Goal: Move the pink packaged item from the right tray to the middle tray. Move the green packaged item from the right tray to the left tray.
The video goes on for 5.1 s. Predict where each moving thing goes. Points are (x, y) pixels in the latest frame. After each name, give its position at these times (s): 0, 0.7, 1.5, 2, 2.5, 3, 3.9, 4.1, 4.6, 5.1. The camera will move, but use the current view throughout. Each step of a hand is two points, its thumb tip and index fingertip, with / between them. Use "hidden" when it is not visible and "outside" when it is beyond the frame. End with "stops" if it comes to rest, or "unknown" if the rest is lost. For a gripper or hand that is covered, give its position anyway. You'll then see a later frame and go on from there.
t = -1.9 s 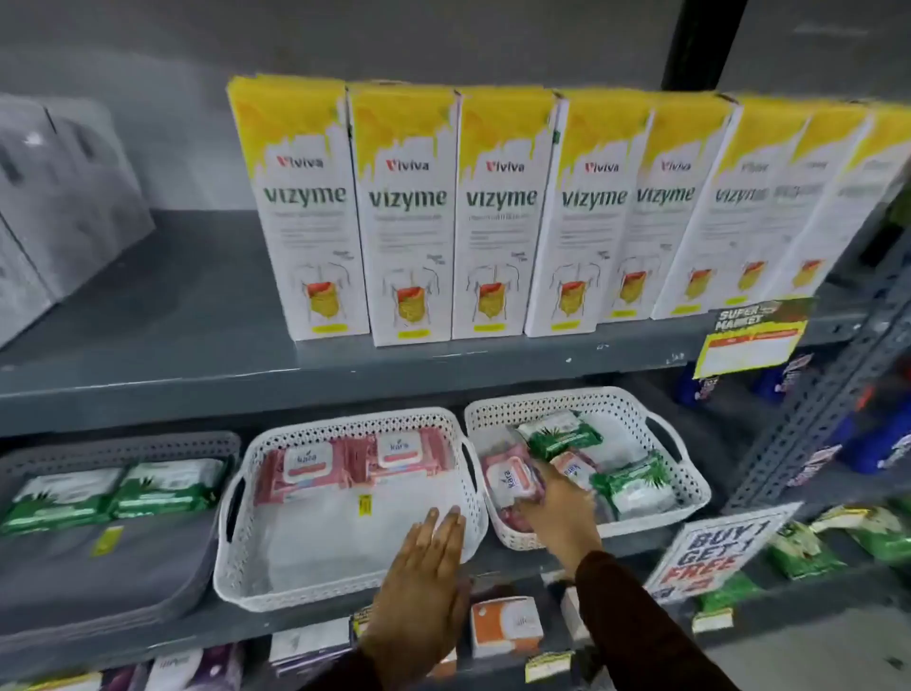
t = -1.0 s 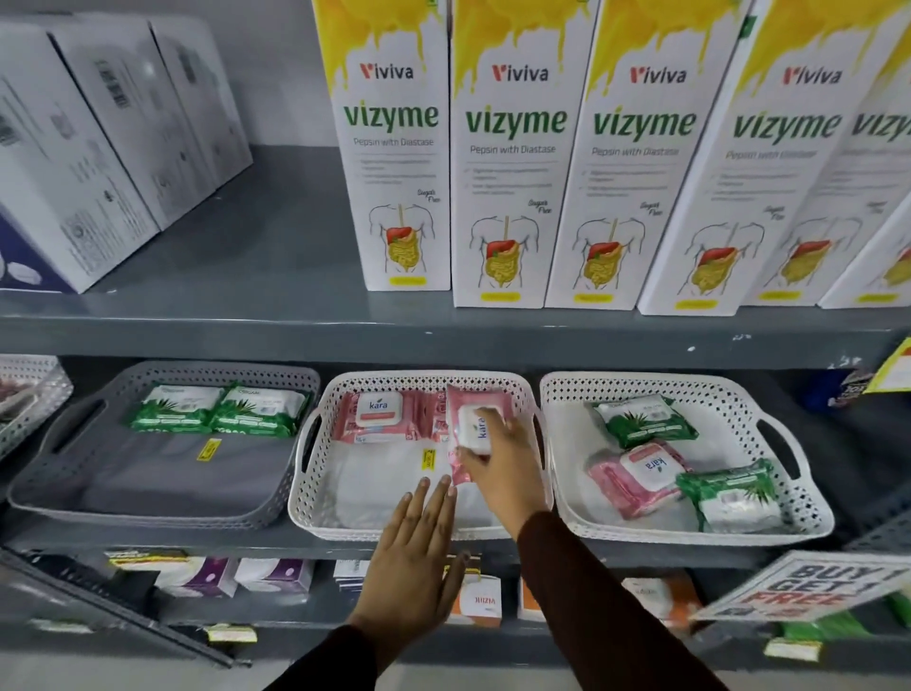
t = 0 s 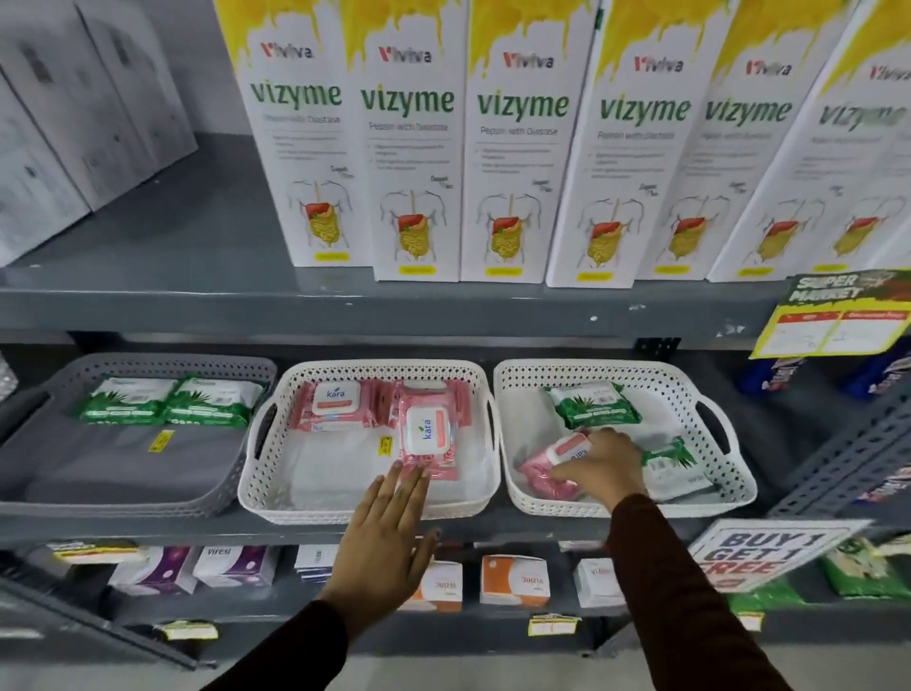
pink Kara wipes pack: (558, 464) (329, 438) (335, 460) stops
green and white wipes pack: (672, 472) (672, 472) (619, 463) (565, 451) (247, 425) (171, 435) (186, 439) stops
green and white wipes pack: (592, 405) (592, 405) (592, 405) (592, 405) (592, 405) (592, 405) (580, 404) (577, 415) (564, 434) (364, 390)
left hand: (436, 528)/(424, 473) (303, 525)/(304, 480) (474, 523)/(457, 478) (416, 538)/(408, 494) (158, 517)/(156, 479) (128, 533)/(127, 474) (373, 538)/(363, 483) (372, 541)/(363, 489) (354, 545)/(359, 491) (220, 515)/(223, 473)
right hand: (544, 478)/(568, 461) (348, 463)/(334, 412) (617, 460)/(634, 447) (554, 473)/(583, 459) (235, 451)/(274, 413) (191, 454)/(193, 438) (545, 428)/(574, 396) (551, 478)/(561, 450) (555, 465)/(574, 430) (332, 428)/(359, 398)

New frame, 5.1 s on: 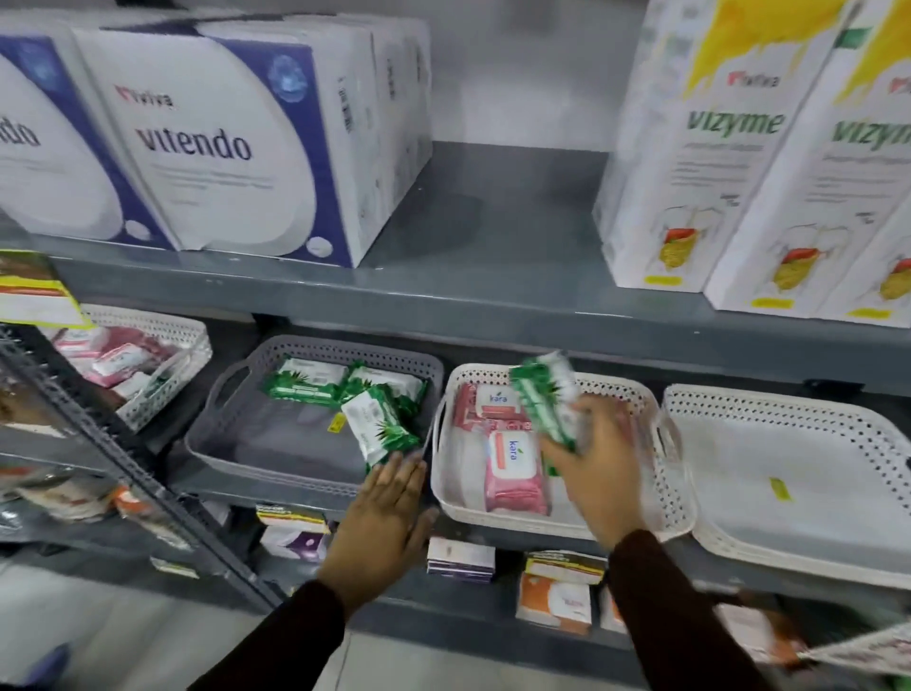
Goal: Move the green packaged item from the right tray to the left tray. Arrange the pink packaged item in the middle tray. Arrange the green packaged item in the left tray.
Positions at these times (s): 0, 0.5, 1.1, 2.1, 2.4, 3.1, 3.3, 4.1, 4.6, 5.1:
pink Kara wipes pack: (628, 439) (628, 439) (628, 439) (601, 483) (596, 480) (582, 460) (581, 459) (573, 458) stops
pink Kara wipes pack: (514, 466) (514, 466) (514, 466) (507, 480) (510, 475) (517, 447) (517, 447) (423, 434) stops
green and white wipes pack: (379, 426) (379, 426) (379, 426) (379, 426) (379, 426) (379, 426) (379, 426) (357, 420) (351, 450) (347, 429)
green and white wipes pack: (549, 402) (303, 384) (302, 413) (302, 413) (302, 413) (302, 413) (302, 413) (313, 417) (298, 421) (285, 413)
left hand: (433, 508)/(422, 466) (289, 498)/(293, 470) (376, 468)/(371, 488) (480, 474)/(514, 441) (483, 476)/(510, 431) (512, 460)/(508, 441) (516, 459)/(509, 445) (280, 434)/(295, 389) (285, 442)/(298, 393) (251, 431)/(297, 392)
right hand: (538, 439)/(568, 412) (300, 417)/(326, 393) (490, 430)/(486, 411) (576, 467)/(601, 441) (612, 503)/(598, 452) (593, 473)/(586, 452) (595, 469)/(587, 448) (348, 439)/(360, 410) (394, 452)/(360, 431) (340, 445)/(369, 418)

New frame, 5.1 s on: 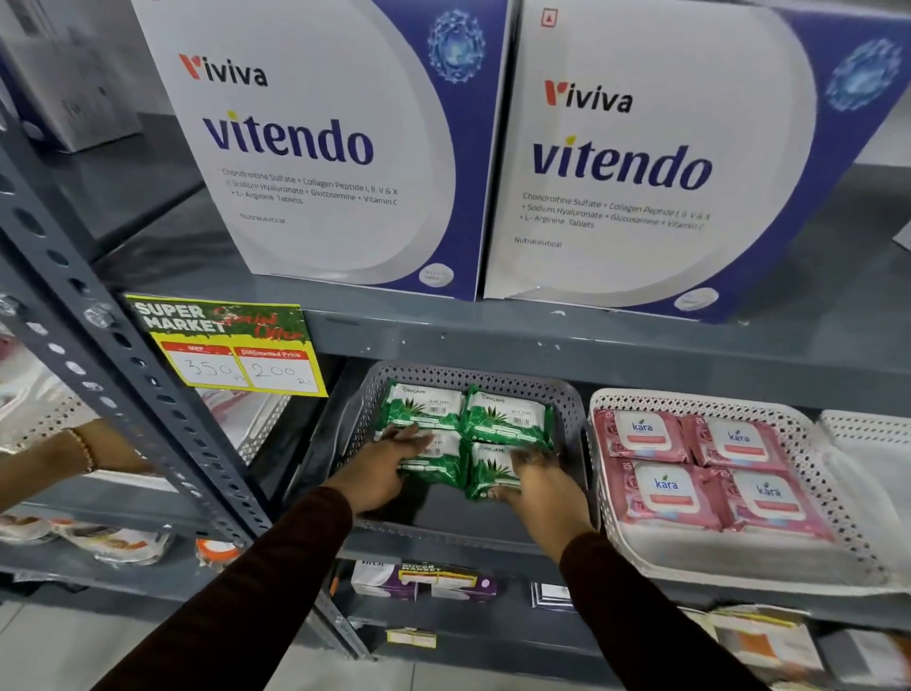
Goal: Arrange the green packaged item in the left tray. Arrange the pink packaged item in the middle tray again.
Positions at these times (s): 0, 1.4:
green and white wipes pack: (501, 470) (483, 457)
left hand: (385, 474)/(431, 426) (561, 435)/(558, 391)
right hand: (491, 488)/(510, 453) (632, 421)/(624, 388)

